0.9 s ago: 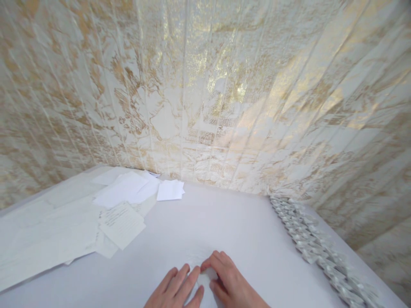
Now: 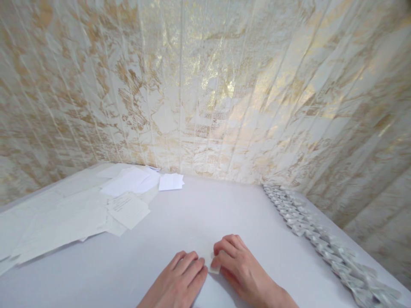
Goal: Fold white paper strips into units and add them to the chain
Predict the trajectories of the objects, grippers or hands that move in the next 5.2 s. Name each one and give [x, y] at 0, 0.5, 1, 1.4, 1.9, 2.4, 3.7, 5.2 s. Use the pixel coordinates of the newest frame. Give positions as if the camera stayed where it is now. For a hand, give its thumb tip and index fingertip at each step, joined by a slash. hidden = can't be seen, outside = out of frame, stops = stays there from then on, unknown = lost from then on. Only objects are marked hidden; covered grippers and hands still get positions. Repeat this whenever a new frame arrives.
small white paper sheet: [205, 257] [207, 256] [202, 257] [203, 256] [203, 253] [204, 254] [206, 270] [203, 256]
left hand: [205, 302]/[208, 274] [200, 288]/[205, 279] [205, 296]/[211, 285] [204, 296]/[211, 284] [208, 307]/[214, 285] outside/[216, 284] [201, 258]/[203, 268] [187, 249]/[197, 249]
right hand: [222, 264]/[211, 272] [216, 266]/[218, 269] [220, 265]/[218, 271] [220, 265]/[217, 270] [221, 267]/[214, 261] [233, 271]/[216, 256] [216, 271]/[208, 275] [214, 277]/[210, 289]

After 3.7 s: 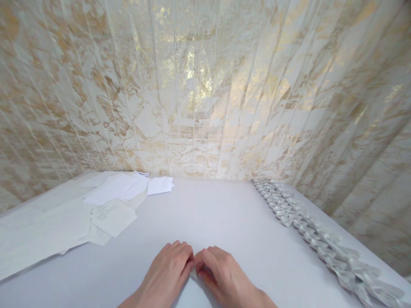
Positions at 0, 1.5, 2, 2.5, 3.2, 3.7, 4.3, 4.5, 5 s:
small white paper sheet: [193, 270] [191, 257] [193, 260] [192, 253] [189, 257] [185, 258] [184, 256] [183, 257] [184, 261]
left hand: [189, 259]/[191, 269] [175, 252]/[186, 251] unknown
right hand: [203, 271]/[195, 275] [201, 276]/[197, 289] [211, 265]/[194, 265] [202, 258]/[200, 261] [201, 262]/[193, 260] [195, 269]/[183, 262] [195, 270]/[186, 269] [193, 271]/[184, 265] [193, 265]/[191, 273]

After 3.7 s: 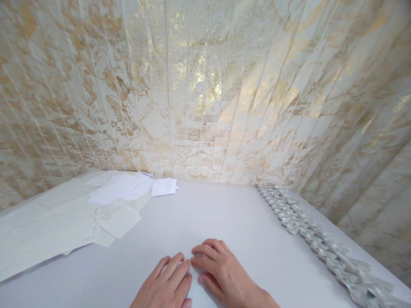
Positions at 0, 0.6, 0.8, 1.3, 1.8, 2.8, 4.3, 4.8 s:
right hand: [201, 276]/[189, 268] [201, 277]/[192, 275] [199, 277]/[190, 271] [198, 271]/[197, 279] [198, 266]/[196, 272] [204, 280]/[197, 267] [203, 259]/[204, 266] [203, 260]/[204, 263]

